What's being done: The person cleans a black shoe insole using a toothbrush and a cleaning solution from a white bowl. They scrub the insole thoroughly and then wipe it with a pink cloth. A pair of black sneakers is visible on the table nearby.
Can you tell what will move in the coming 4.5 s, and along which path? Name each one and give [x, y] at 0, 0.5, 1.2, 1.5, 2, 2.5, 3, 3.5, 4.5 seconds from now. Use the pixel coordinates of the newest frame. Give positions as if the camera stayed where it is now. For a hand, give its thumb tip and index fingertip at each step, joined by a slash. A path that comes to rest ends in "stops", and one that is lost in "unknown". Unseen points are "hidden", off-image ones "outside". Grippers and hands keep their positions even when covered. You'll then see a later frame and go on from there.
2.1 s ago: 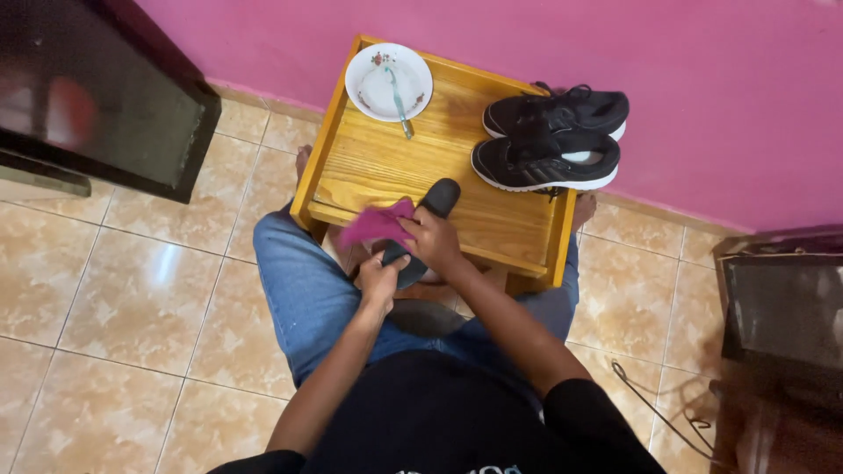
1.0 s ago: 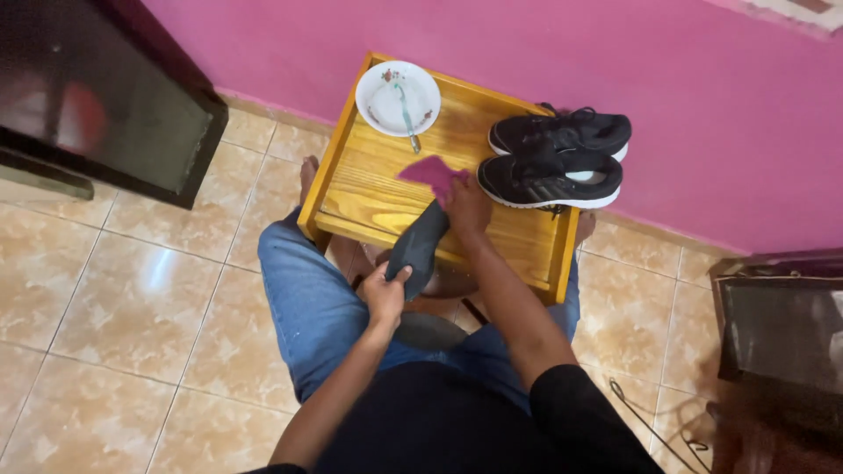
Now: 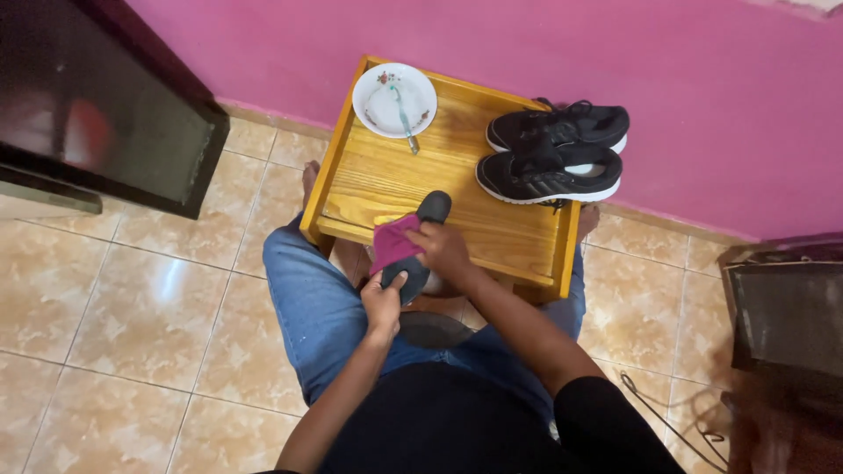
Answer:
black shoe insole: [416, 249] [412, 250] [409, 249] [408, 249] [418, 241] [411, 246] [415, 245] [405, 248] [457, 211]
pink cloth: [395, 242] [410, 220] [411, 224] [415, 221] [396, 249] [416, 220] [426, 204] [452, 179] [453, 270]
left hand: [403, 271]/[398, 267] [399, 271]/[391, 267] [398, 270]/[390, 266] [397, 269]/[392, 265] [401, 266]/[396, 266] [402, 262]/[392, 256] [401, 266]/[393, 261] [392, 270]/[382, 261] [444, 257]/[432, 251]
right hand: [411, 251]/[405, 234] [425, 239]/[409, 211] [417, 248]/[424, 206] [422, 235]/[423, 227] [403, 256]/[400, 247] [427, 226]/[415, 213] [421, 211]/[416, 205] [457, 183]/[460, 187] [446, 248]/[454, 242]

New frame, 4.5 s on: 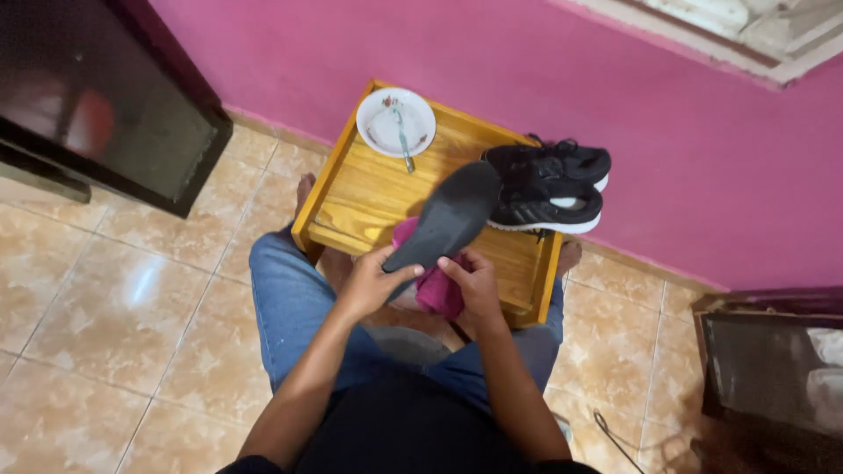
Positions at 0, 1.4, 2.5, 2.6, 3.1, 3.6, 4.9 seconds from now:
black shoe insole: [445, 224] [403, 252] [399, 256] [399, 257] [402, 258] [403, 256] [408, 253]
pink cloth: [436, 280] [423, 221] [396, 237] [397, 236] [412, 234] [412, 237] [422, 230]
left hand: [429, 266]/[417, 260] [409, 298]/[403, 254] [400, 283]/[412, 274] [399, 284]/[414, 267] [402, 284]/[416, 266] [403, 280]/[418, 263] [413, 279]/[420, 260]
right hand: [431, 259]/[439, 254] [412, 231]/[424, 212] [384, 248]/[387, 237] [397, 241]/[396, 232] [421, 245]/[404, 239] [421, 251]/[400, 242] [420, 243]/[416, 225]

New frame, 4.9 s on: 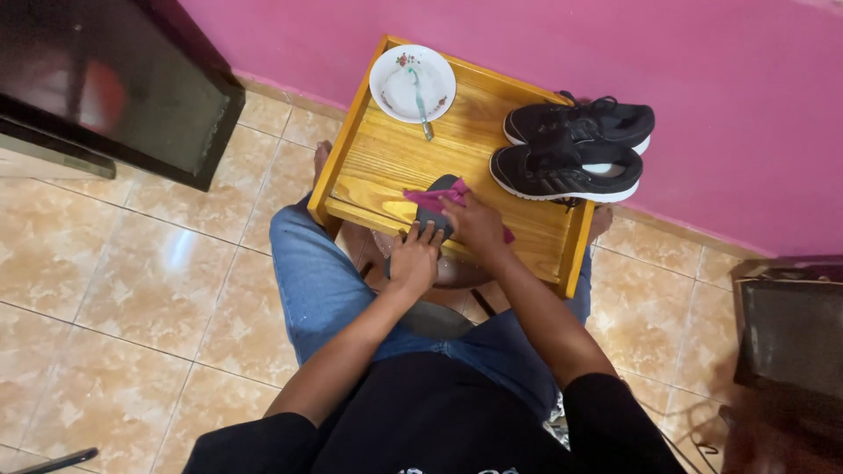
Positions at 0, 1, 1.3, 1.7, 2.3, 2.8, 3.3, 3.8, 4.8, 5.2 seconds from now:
black shoe insole: [429, 224] [430, 216] [431, 216] [432, 215] [431, 213] [441, 217] [434, 239] [432, 235] [426, 243] [431, 235]
pink cloth: [444, 199] [440, 176] [444, 170] [435, 206] [440, 193] [477, 165] [469, 193] [468, 167] [434, 195] [421, 221]
left hand: [435, 251]/[441, 231] [436, 249]/[442, 231] [436, 243]/[441, 227] [432, 246]/[441, 230] [435, 245]/[440, 228] [427, 248]/[442, 235] [432, 242]/[425, 238] [420, 248]/[418, 246] [421, 249]/[419, 248] [412, 244]/[418, 245]
right hand: [442, 213]/[436, 194] [440, 194]/[444, 199] [442, 181]/[443, 164] [439, 222]/[430, 211] [446, 208]/[443, 206] [478, 163]/[479, 161] [458, 210]/[460, 200] [461, 169]/[461, 158] [422, 213]/[424, 194] [408, 238]/[408, 222]

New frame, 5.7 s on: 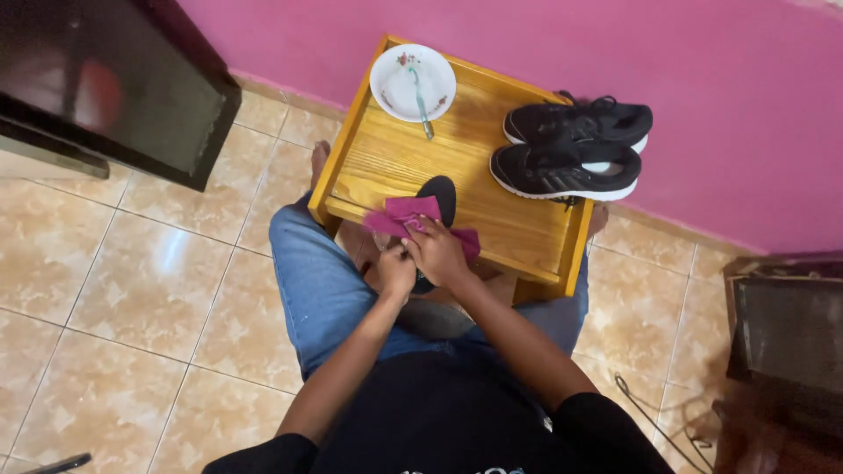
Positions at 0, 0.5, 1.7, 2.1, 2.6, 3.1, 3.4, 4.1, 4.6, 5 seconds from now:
pink cloth: [414, 220] [414, 214] [426, 192] [436, 181] [436, 204] [432, 214] [437, 173] [426, 180] [420, 189] [430, 213]
right hand: [401, 239]/[405, 226] [404, 233]/[408, 227] [417, 215]/[418, 197] [425, 201]/[431, 182] [428, 223]/[432, 206] [420, 240]/[425, 219] [425, 192]/[431, 175] [411, 203]/[415, 186] [411, 210]/[411, 193] [423, 237]/[425, 219]

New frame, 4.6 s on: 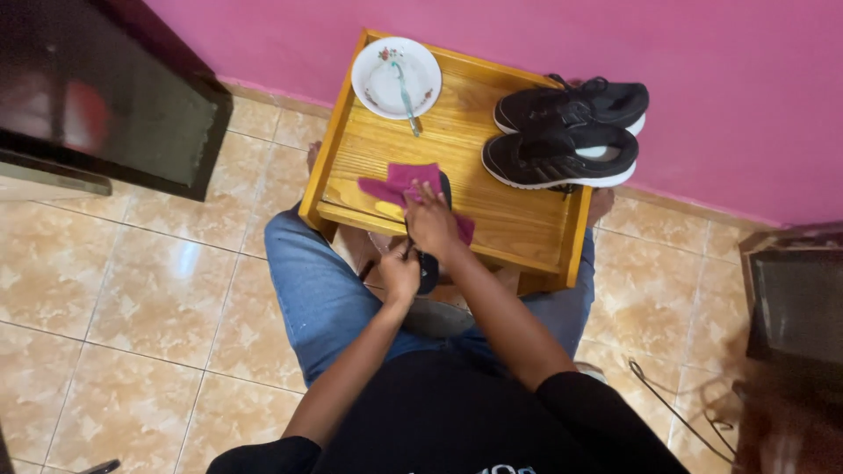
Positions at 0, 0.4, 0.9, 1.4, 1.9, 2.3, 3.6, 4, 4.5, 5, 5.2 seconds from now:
black shoe insole: [423, 234] [428, 232] [421, 233] [444, 217] [431, 243] [437, 205] [430, 202] [427, 208] stops
pink cloth: [412, 190] [423, 214] [438, 181] [487, 251] [499, 238] [493, 193] [425, 208] [445, 155] [445, 150] [437, 187] [447, 155]
left hand: [415, 245]/[417, 237] [413, 244]/[416, 239] [412, 243]/[412, 241] [438, 240]/[434, 235] [396, 209]/[380, 203] [417, 234]/[411, 234] [414, 230]/[410, 237] [410, 228]/[408, 235] [414, 234]/[414, 240] stops
right hand: [404, 212]/[403, 194] [417, 238]/[418, 220] [434, 208]/[434, 190] [495, 243]/[487, 238] [501, 248]/[505, 237] [487, 209]/[492, 206] [410, 230]/[413, 218] [435, 176]/[439, 161] [438, 172]/[437, 152] [426, 212]/[426, 191] [434, 175]/[438, 159]

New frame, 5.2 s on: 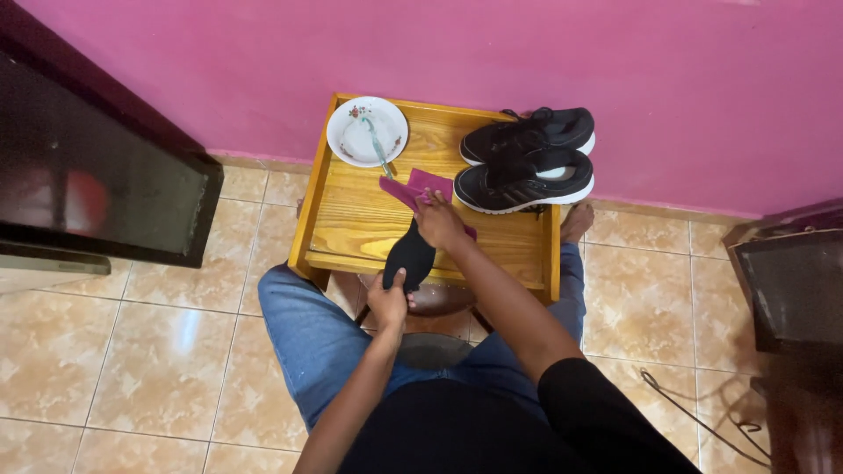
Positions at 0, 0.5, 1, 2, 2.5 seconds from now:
black shoe insole: [416, 245] [414, 245] [418, 238] [420, 243] [403, 260]
pink cloth: [425, 194] [423, 211] [417, 246] [425, 195] [615, 184]
left hand: [402, 271]/[405, 279] [404, 271]/[405, 280] [404, 269]/[404, 275] [414, 269]/[409, 279] [387, 289]/[385, 298]
right hand: [416, 213]/[417, 199] [415, 234]/[415, 214] [408, 268]/[406, 253] [413, 208]/[415, 205] [654, 193]/[636, 182]

